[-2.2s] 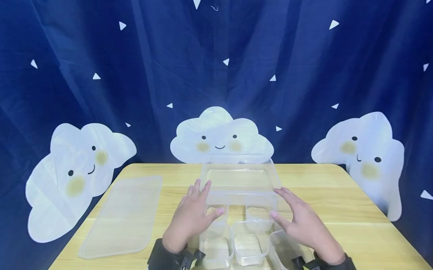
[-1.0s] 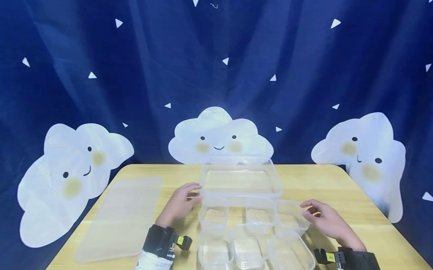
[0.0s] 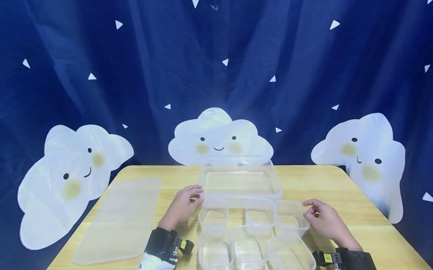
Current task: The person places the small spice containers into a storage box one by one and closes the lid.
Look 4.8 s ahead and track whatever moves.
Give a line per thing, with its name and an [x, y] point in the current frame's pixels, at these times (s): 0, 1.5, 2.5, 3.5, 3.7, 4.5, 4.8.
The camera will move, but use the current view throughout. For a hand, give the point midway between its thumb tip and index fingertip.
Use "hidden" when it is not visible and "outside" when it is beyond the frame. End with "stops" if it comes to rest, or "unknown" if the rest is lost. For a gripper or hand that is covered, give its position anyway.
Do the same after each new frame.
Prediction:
small clear plastic container: [292, 218] [292, 213] [293, 207] [292, 203] [292, 203] [290, 199] [288, 197]
right hand: [303, 209] [304, 203] [305, 197] [307, 193] [306, 192] [303, 190] [302, 188]

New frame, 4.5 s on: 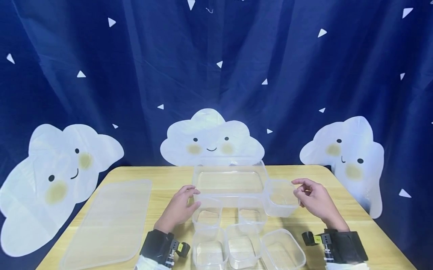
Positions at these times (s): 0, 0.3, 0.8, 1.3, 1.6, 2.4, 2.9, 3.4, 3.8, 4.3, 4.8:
small clear plastic container: [281, 197] [280, 196] [277, 193] [275, 189] [273, 187] [270, 184] [269, 182] [267, 181] [265, 179] stops
right hand: [294, 188] [293, 187] [290, 182] [288, 179] [286, 179] [283, 175] [282, 174] [280, 173] [278, 172] stops

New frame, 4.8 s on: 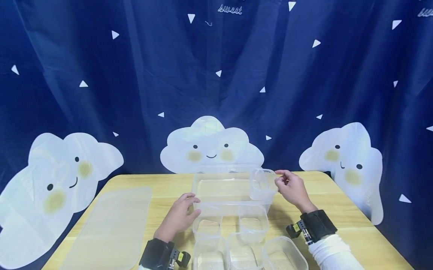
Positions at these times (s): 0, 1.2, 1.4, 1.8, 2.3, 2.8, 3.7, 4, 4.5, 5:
small clear plastic container: [263, 185] [260, 188] [260, 189] [260, 190] stops
right hand: [276, 177] [273, 183] [273, 183] [271, 184] [269, 184] [270, 185] [270, 187] stops

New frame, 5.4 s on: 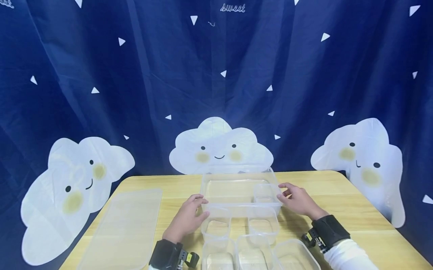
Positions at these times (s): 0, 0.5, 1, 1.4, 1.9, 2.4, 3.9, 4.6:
right hand: [278, 192] [281, 202] [284, 216] [288, 225] [293, 236] [296, 241] stops

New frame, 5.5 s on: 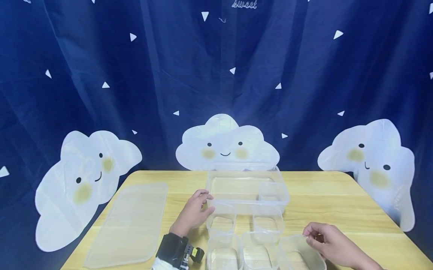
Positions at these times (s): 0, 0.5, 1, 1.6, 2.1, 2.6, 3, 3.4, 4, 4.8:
small clear plastic container: [302, 254] [303, 253] [304, 252] [305, 249] [304, 247] [303, 245] [304, 243] [304, 241] [303, 238] [302, 233]
right hand: [304, 240] [307, 238] [309, 235] [309, 230] [307, 228] [307, 225] [309, 224] [309, 221] [309, 218] [308, 214]

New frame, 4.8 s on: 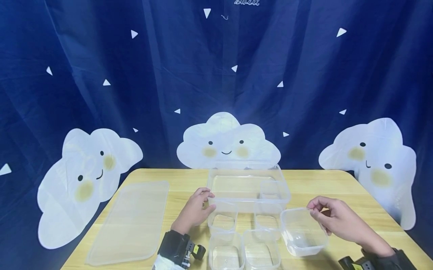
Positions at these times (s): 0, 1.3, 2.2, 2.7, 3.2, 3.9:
small clear plastic container: [304, 232] [295, 220] [290, 213] [286, 209] [282, 205] [279, 200]
right hand: [309, 213] [302, 203] [297, 197] [294, 194] [292, 191] [288, 188]

